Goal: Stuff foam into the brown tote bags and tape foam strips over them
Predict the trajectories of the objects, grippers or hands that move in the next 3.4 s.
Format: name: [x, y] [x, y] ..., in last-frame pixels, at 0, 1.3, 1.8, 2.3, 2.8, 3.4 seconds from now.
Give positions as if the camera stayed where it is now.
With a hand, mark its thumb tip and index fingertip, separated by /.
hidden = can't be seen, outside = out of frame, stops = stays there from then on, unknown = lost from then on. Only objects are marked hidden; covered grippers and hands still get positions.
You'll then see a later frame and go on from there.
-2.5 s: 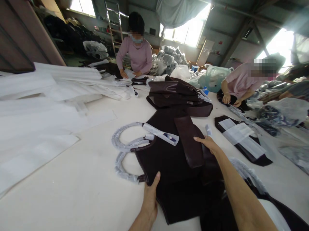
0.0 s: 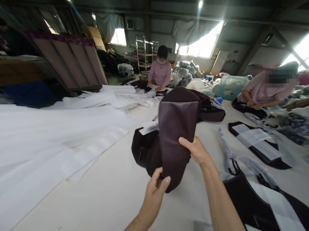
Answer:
brown tote bag with zip pocket: [171, 141] [117, 211] [114, 208] [118, 205] [121, 211] [124, 206]
left hand: [168, 178]/[169, 170] [92, 216]/[96, 212] [114, 226]/[127, 209] outside outside outside
right hand: [178, 140]/[175, 140] outside outside outside outside outside

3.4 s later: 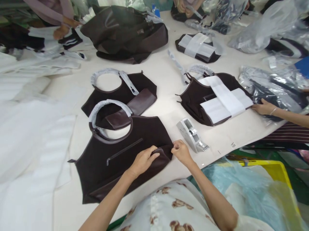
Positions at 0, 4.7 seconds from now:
brown tote bag with zip pocket: [125, 157] [112, 159]
left hand: [159, 153]/[157, 155] outside

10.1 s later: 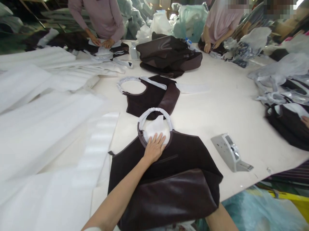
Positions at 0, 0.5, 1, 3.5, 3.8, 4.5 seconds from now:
brown tote bag with zip pocket: [164, 180] [162, 177] [166, 179] [154, 148] [154, 148] [149, 173]
short white foam sheet: [193, 88] [193, 88] [193, 88] [193, 88] [194, 87] [182, 134]

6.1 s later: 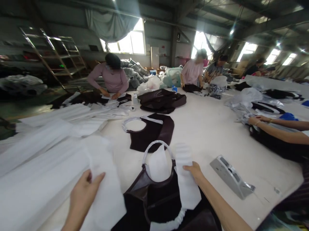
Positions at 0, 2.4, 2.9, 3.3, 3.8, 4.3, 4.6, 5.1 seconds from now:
brown tote bag with zip pocket: [164, 205] [164, 205] [164, 205] [173, 223] [178, 218] [176, 221] [177, 218] [173, 221]
short white foam sheet: [187, 176] [150, 218] [186, 219] [183, 148] [141, 160] [154, 181] [162, 184] [153, 184]
left hand: [107, 171]/[101, 170] [147, 216]/[150, 206] [146, 216]/[150, 222] [156, 191]/[155, 186] [155, 204]/[157, 196] [156, 210]/[159, 208] [157, 211]/[160, 209] [155, 213]/[159, 210]

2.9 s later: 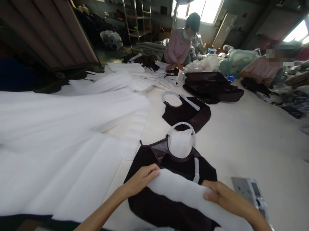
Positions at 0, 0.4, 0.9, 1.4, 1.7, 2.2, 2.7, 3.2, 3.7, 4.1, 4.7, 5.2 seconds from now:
brown tote bag with zip pocket: [169, 183] [173, 188] [178, 188] [177, 189] [178, 187] [175, 187] [175, 185] [179, 185] [179, 180] [177, 175] stops
short white foam sheet: [191, 196] [213, 142] [170, 129] [171, 151] [176, 157] [169, 152] [175, 150] [172, 153] [176, 153] [175, 153] [174, 152] [177, 156]
left hand: [159, 168]/[159, 173] [169, 157]/[169, 154] [165, 165]/[168, 162] [165, 169]/[167, 170] [165, 171]/[167, 171] [163, 171]/[166, 171] [160, 174]/[166, 174] [161, 175]/[165, 167] [152, 149]/[150, 152] [152, 151]/[147, 156] [152, 149]/[148, 152] [151, 150]/[147, 153]
right hand: [206, 193]/[208, 197] [225, 150]/[221, 147] [185, 132]/[183, 133] [179, 151]/[178, 152] [183, 156]/[183, 158] [186, 158]/[181, 149] [190, 151]/[191, 152] [183, 155]/[184, 157] [187, 161]/[187, 162] [202, 164]/[201, 170] [202, 160]/[203, 158] [205, 165]/[202, 168]

